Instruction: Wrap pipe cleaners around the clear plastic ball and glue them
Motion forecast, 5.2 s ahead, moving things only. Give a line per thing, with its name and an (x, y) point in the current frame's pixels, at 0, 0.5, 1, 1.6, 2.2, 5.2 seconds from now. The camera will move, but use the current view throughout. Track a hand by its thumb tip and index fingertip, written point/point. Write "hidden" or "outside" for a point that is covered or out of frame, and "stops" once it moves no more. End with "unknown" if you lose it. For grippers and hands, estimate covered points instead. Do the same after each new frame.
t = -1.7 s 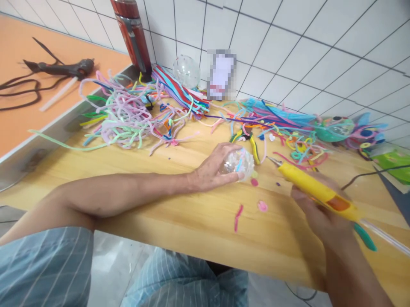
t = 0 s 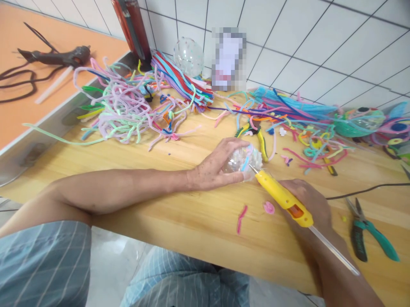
yellow hot glue gun: (284, 199) (283, 200) (285, 199) (286, 199) (286, 198) (309, 165)
right hand: (278, 196)/(269, 190) (276, 197)/(270, 193) (274, 196)/(272, 202) (276, 195)/(268, 195) (276, 195)/(272, 201) (292, 177)/(295, 175)

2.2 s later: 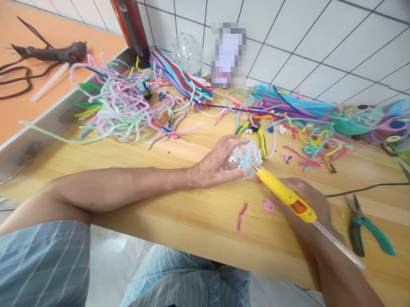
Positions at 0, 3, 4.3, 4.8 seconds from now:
yellow hot glue gun: (286, 195) (309, 162) stops
right hand: (276, 192)/(272, 198) (292, 175)/(295, 173) (294, 177)/(288, 170) (294, 177)/(285, 169)

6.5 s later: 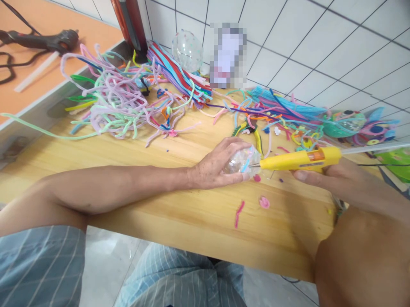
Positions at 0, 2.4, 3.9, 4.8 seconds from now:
teal-handled pliers: (341, 209) (341, 209) (261, 192) (258, 190)
left hand: (245, 180)/(255, 148) (239, 173)/(250, 147) (245, 179)/(253, 147) (247, 178)/(254, 147)

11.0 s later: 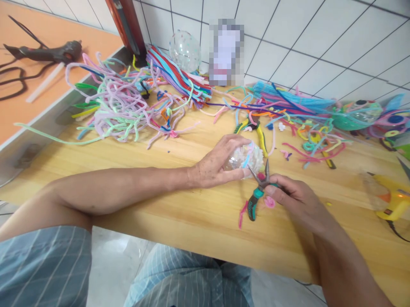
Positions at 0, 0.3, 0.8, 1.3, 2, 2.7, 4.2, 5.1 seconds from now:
teal-handled pliers: (261, 188) (261, 189) (261, 188) (260, 188) (261, 189) (340, 188) (338, 183) (341, 199)
left hand: (248, 176)/(254, 145) (247, 175)/(254, 145) (246, 173)/(253, 145) (246, 172)/(253, 145) (246, 172)/(253, 146) (241, 170)/(251, 147) stops
right hand: (262, 185)/(261, 194) (262, 186)/(263, 195) (262, 186)/(263, 196) (262, 186)/(262, 196) (263, 188)/(265, 198) (339, 182)/(345, 196) (302, 182)/(323, 166) (324, 202)/(351, 196)

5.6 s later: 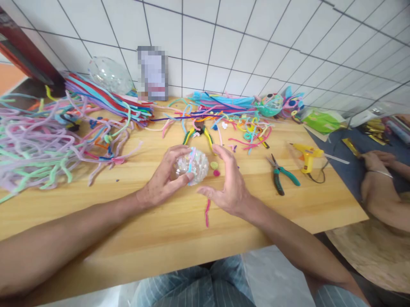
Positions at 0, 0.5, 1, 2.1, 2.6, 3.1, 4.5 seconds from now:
right hand: (196, 190)/(215, 144) (196, 185)/(205, 152) (196, 183)/(205, 150) (196, 178)/(204, 152) (196, 178)/(203, 153) (189, 178)/(197, 152) (205, 178)/(207, 152)

